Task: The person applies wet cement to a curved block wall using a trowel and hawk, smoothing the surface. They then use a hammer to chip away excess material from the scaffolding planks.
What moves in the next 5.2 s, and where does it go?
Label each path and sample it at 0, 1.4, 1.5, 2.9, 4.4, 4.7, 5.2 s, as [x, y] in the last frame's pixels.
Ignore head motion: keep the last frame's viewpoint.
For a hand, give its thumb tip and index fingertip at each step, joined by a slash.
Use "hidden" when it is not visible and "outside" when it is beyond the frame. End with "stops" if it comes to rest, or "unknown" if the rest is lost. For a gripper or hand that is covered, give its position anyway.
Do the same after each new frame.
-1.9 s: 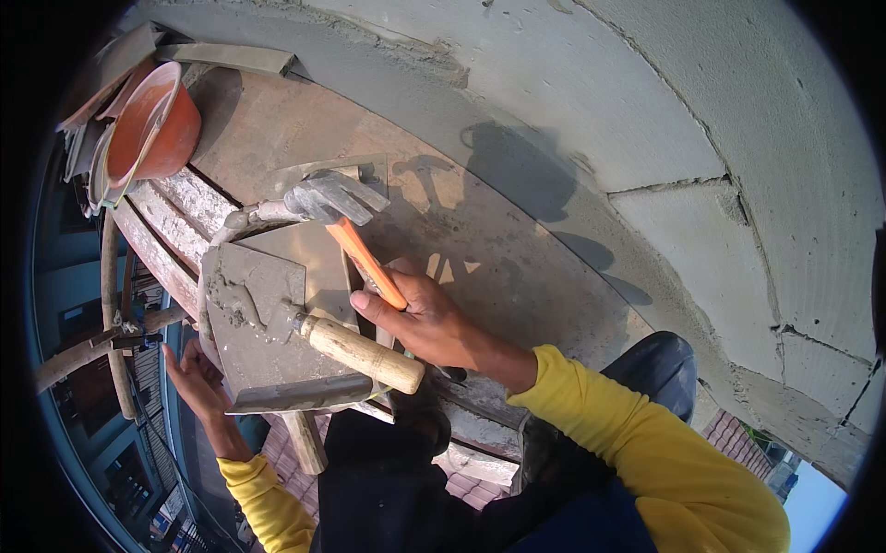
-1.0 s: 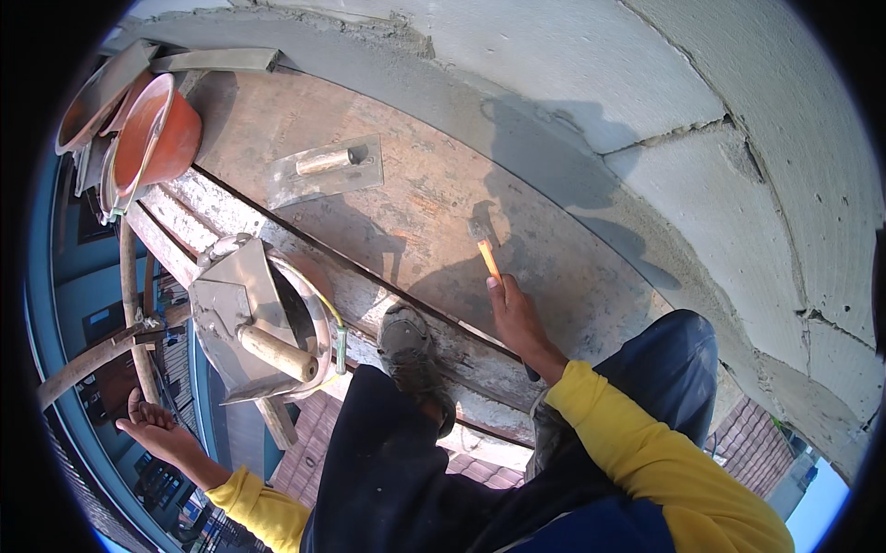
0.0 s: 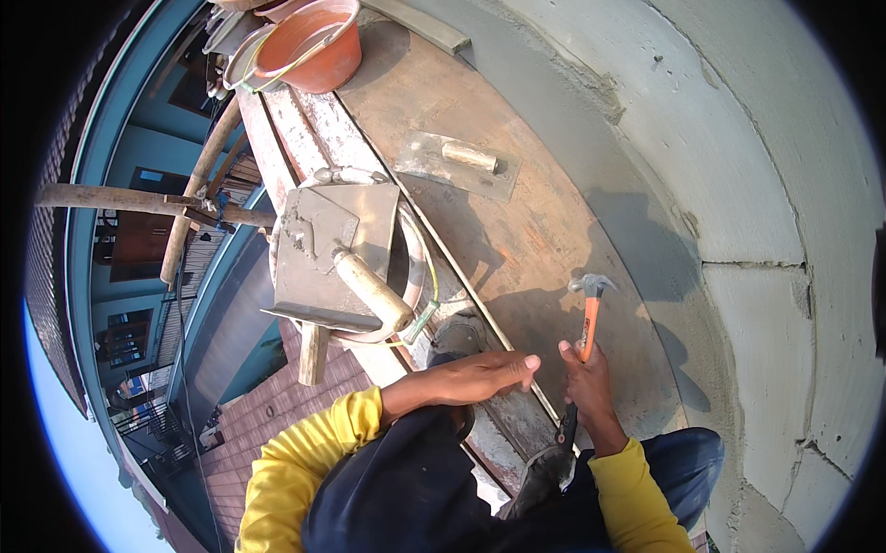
claw hammer with orange handle: [588, 332] [545, 351] [549, 352] [580, 241] [575, 277] [579, 276] [616, 355]
small metal nails: hidden [511, 378] [514, 376] [497, 389] [499, 388] [515, 361] [580, 279]
left hand: [535, 356]/[522, 390] [507, 379]/[499, 385] [509, 380]/[501, 385] [494, 385]/[493, 389] [499, 382]/[500, 384] [508, 369]/[507, 371] [576, 298]/[577, 295]
right hand: [563, 344]/[569, 356] [527, 379]/[537, 379] [530, 380]/[539, 379] [574, 259]/[584, 248] [571, 295]/[579, 283] [574, 295]/[580, 284] [607, 373]/[604, 372]

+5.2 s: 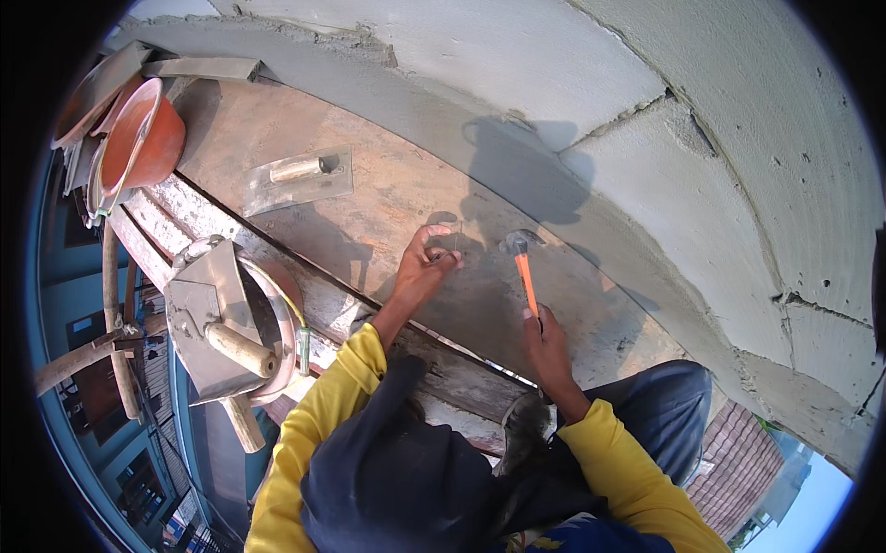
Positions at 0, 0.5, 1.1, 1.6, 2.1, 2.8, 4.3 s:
claw hammer with orange handle: [529, 288] [568, 304] [560, 269] [570, 270] [579, 272] [566, 268] [557, 264]
small metal nails: [455, 231] [517, 209] [521, 218] [535, 228] [535, 226] hidden hidden
left hand: [459, 251]/[460, 247] [517, 208]/[515, 204] [517, 219]/[517, 216] [533, 232]/[529, 226] [533, 231]/[528, 223] [458, 254]/[433, 208] [461, 259]/[436, 217]
right hand: [527, 310]/[526, 309] [564, 329]/[569, 316] [561, 297]/[565, 282] [570, 300]/[576, 285] [570, 296]/[575, 280] [563, 297]/[574, 295] [565, 301]/[575, 290]

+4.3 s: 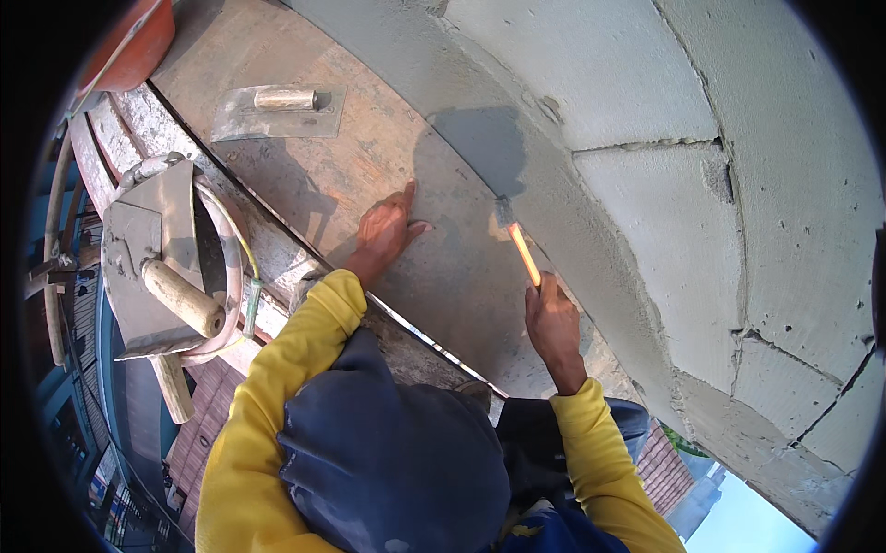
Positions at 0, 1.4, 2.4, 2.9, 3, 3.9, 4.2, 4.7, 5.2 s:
claw hammer with orange handle: [526, 257] [540, 279] [479, 158] [456, 94] [442, 90] [352, 30] [360, 24] [373, 48] [371, 62]
small metal nails: hidden hidden [458, 213] [343, 46] [337, 42] [338, 51] [339, 52] hidden hidden
left hand: [426, 232]/[411, 183] [422, 223]/[439, 200] [453, 222]/[458, 212] [347, 49]/[341, 50] [339, 47]/[333, 50] [339, 54]/[334, 58] [340, 54]/[335, 57] [360, 79]/[348, 72] [342, 241]/[312, 213]
right hand: [527, 295]/[539, 286] [520, 303]/[532, 310] [458, 196]/[478, 194] [444, 142]/[454, 126] [442, 141]/[452, 121] [372, 72]/[382, 42] [378, 68]/[390, 37] [390, 83]/[401, 55] [392, 89]/[396, 62]

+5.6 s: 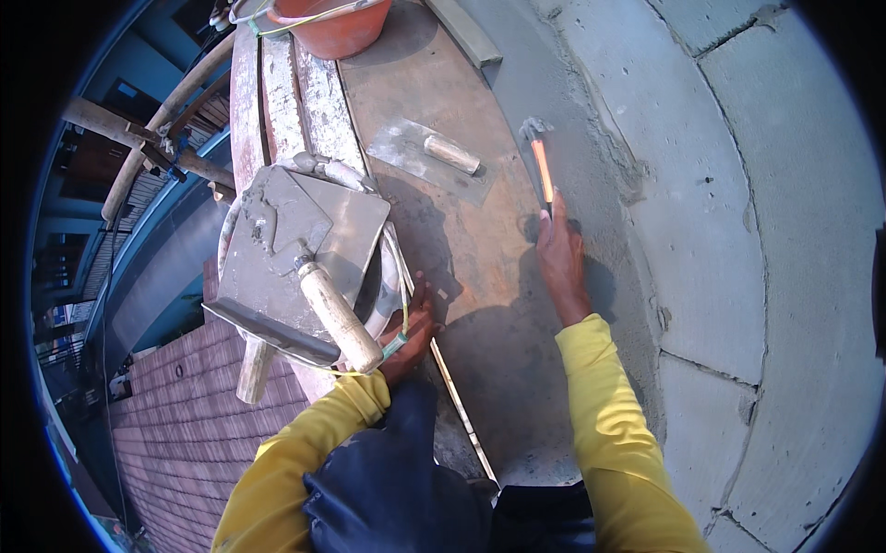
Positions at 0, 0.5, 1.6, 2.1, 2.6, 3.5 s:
claw hammer with orange handle: [544, 176] [533, 183] [536, 179] [558, 173] [537, 189] [551, 308]
left hand: [444, 325]/[425, 288] [433, 320]/[425, 285] [402, 299]/[422, 278] [400, 305]/[422, 285] [437, 324]/[431, 280] [419, 385]/[408, 387]
right hand: [550, 212]/[570, 186] [545, 211]/[561, 181] [547, 216]/[559, 192] [545, 216]/[564, 189] [541, 228]/[556, 211] [541, 363]/[557, 345]

